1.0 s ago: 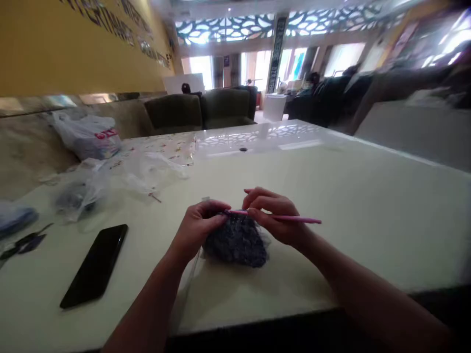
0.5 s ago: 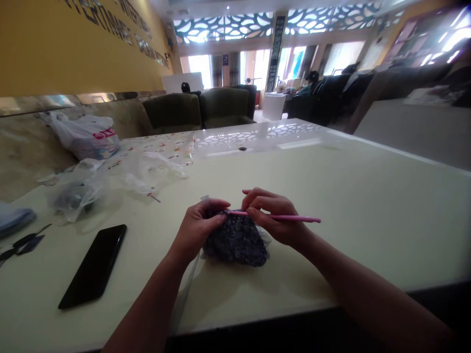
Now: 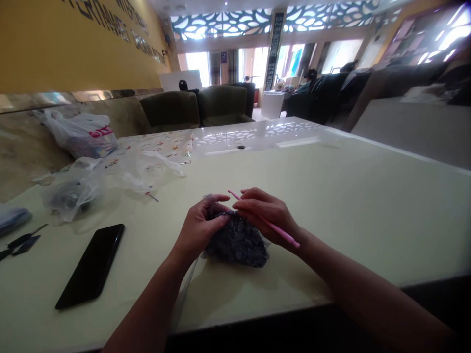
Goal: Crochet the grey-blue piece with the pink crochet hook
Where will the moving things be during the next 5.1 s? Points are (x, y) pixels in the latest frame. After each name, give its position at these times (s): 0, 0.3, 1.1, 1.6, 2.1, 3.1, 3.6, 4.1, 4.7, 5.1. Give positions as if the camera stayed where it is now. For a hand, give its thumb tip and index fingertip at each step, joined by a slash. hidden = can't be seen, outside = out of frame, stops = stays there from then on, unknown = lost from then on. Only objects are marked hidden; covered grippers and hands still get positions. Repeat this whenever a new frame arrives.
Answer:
pink crochet hook: (263, 219) (258, 225) (265, 220) (281, 207) (278, 209) (276, 214) (274, 212) (274, 214) (268, 213) (263, 221)
grey-blue crochet piece: (236, 240) (237, 244) (240, 249) (237, 241) (238, 245) (238, 244) (238, 242) (239, 243) (239, 243) (241, 245)
left hand: (232, 216)/(229, 199) (233, 219)/(234, 202) (237, 216)/(239, 214) (228, 210)/(231, 206) (231, 211)/(236, 208) (230, 209)/(234, 208) (228, 207)/(234, 206) (228, 207)/(234, 206) (232, 211)/(238, 205) (234, 215)/(217, 183)
right hand: (241, 211)/(234, 209) (238, 217)/(229, 214) (242, 210)/(239, 213) (257, 199)/(254, 218) (255, 202)/(250, 220) (250, 208)/(248, 224) (253, 206)/(250, 224) (252, 208)/(248, 225) (249, 208)/(243, 225) (239, 218)/(235, 211)

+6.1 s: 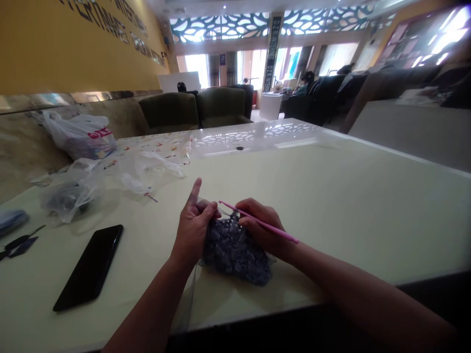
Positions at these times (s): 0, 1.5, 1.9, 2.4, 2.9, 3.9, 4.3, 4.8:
pink crochet hook: (258, 222) (266, 216) (253, 236) (251, 243) (267, 229) (263, 219) (257, 230) (260, 230)
grey-blue crochet piece: (236, 251) (228, 254) (234, 248) (231, 255) (229, 254) (234, 253) (238, 260) (239, 268)
left hand: (216, 201)/(197, 180) (221, 219)/(209, 180) (226, 214)/(199, 177) (227, 223)/(220, 190) (218, 218)/(209, 184) (228, 218)/(220, 186) (237, 223)/(221, 186) (239, 230)/(219, 185)
right hand: (238, 216)/(236, 216) (242, 215)/(241, 225) (230, 216)/(242, 225) (229, 239)/(244, 235) (241, 223)/(243, 231) (240, 212)/(246, 222) (234, 231)/(244, 230) (241, 235)/(248, 234)

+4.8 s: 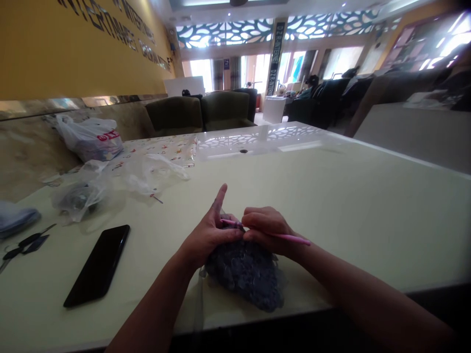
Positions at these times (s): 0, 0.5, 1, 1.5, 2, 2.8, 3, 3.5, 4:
pink crochet hook: (266, 232) (256, 246) (275, 227) (269, 215) (273, 225) (268, 215) (268, 214) (287, 190) (301, 178)
grey-blue crochet piece: (244, 270) (243, 264) (233, 256) (238, 263) (248, 253) (246, 255) (244, 255) (258, 218) (272, 200)
left hand: (244, 232)/(223, 188) (241, 226)/(232, 193) (223, 223)/(229, 193) (237, 227)/(237, 196) (237, 212)/(244, 208) (210, 193)/(226, 192) (213, 197)/(217, 193) (211, 198)/(218, 199) (151, 218)/(166, 207)
right hand: (246, 237)/(253, 236) (235, 229)/(246, 231) (250, 219)/(258, 232) (254, 209)/(254, 226) (248, 212)/(246, 216) (250, 207)/(245, 217) (250, 205)/(245, 216) (269, 179)/(264, 191) (283, 167)/(279, 179)

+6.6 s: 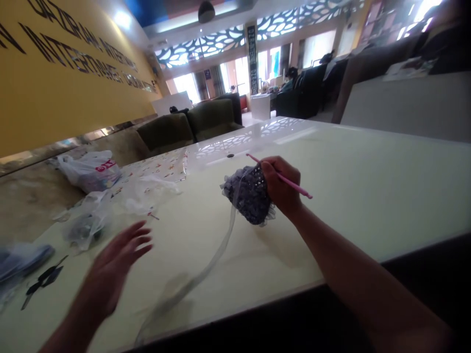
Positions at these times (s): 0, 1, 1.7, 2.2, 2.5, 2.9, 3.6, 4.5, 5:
pink crochet hook: (279, 176) (260, 191) (258, 191) (258, 190) (257, 191) (256, 193) (255, 196) (247, 203) (248, 209)
grey-blue crochet piece: (249, 194) (243, 215) (238, 219) (241, 217) (239, 217) (238, 221) (240, 230) (238, 240) (236, 241)
right hand: (264, 163)/(261, 172) (242, 182)/(241, 190) (241, 184)/(240, 194) (242, 182)/(241, 192) (240, 184)/(240, 194) (240, 186)/(239, 196) (237, 190)/(236, 201) (231, 198)/(229, 209) (230, 204)/(227, 211)

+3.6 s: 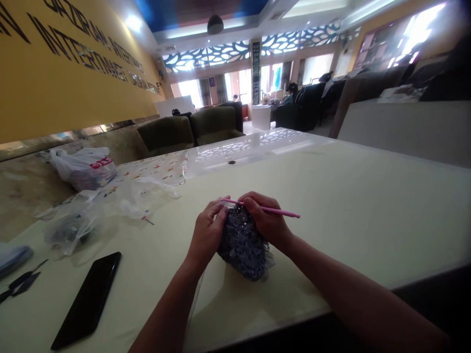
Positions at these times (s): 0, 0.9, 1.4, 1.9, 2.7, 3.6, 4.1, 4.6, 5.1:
pink crochet hook: (261, 208) (253, 214) (254, 221) (251, 222) (249, 227) (254, 233) (248, 239) (238, 247) (250, 240)
grey-blue crochet piece: (244, 243) (241, 254) (240, 255) (235, 261) (235, 263) (230, 268) (231, 261) stops
left hand: (230, 207)/(235, 199) (220, 205)/(229, 209) (209, 207)/(228, 219) (207, 210)/(225, 219) (202, 210)/(226, 220) (223, 243)/(226, 245) (219, 234)/(222, 218) (225, 231)/(226, 221) (225, 234)/(228, 215)
right hand: (243, 200)/(240, 211) (236, 208)/(233, 219) (234, 214)/(231, 221) (233, 216)/(229, 222) (228, 227)/(225, 225) (231, 235)/(230, 245) (227, 236)/(232, 243) (221, 228)/(230, 236) (226, 239)/(224, 233)

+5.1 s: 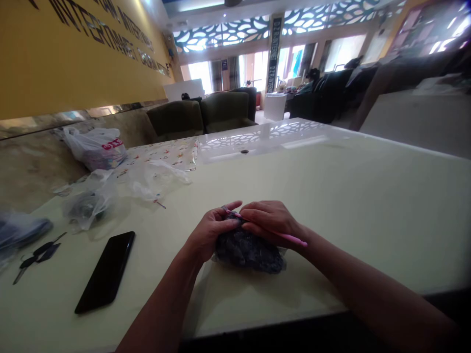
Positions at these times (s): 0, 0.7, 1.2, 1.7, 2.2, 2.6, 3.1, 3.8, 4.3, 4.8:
pink crochet hook: (269, 230) (276, 223) (276, 209) (266, 230) (270, 220) (273, 208) (263, 228) (258, 232) (261, 228) (250, 229)
grey-blue crochet piece: (247, 248) (243, 249) (244, 253) (244, 249) (251, 242) (250, 239) (248, 250) (248, 252) (249, 253) (249, 247)
left hand: (242, 222)/(243, 203) (240, 226)/(243, 210) (238, 225)/(243, 210) (237, 224)/(240, 212) (241, 220)/(238, 199) (237, 212)/(240, 207) (241, 215)/(224, 190) (244, 219)/(234, 196) (241, 219)/(232, 194) (241, 214)/(235, 198)
right hand: (244, 227)/(241, 221) (250, 221)/(252, 228) (251, 211)/(250, 221) (242, 222)/(254, 228) (245, 222)/(246, 221) (252, 203)/(254, 214) (242, 234)/(245, 226) (240, 218)/(249, 224) (241, 220)/(246, 225) (240, 212)/(246, 221)

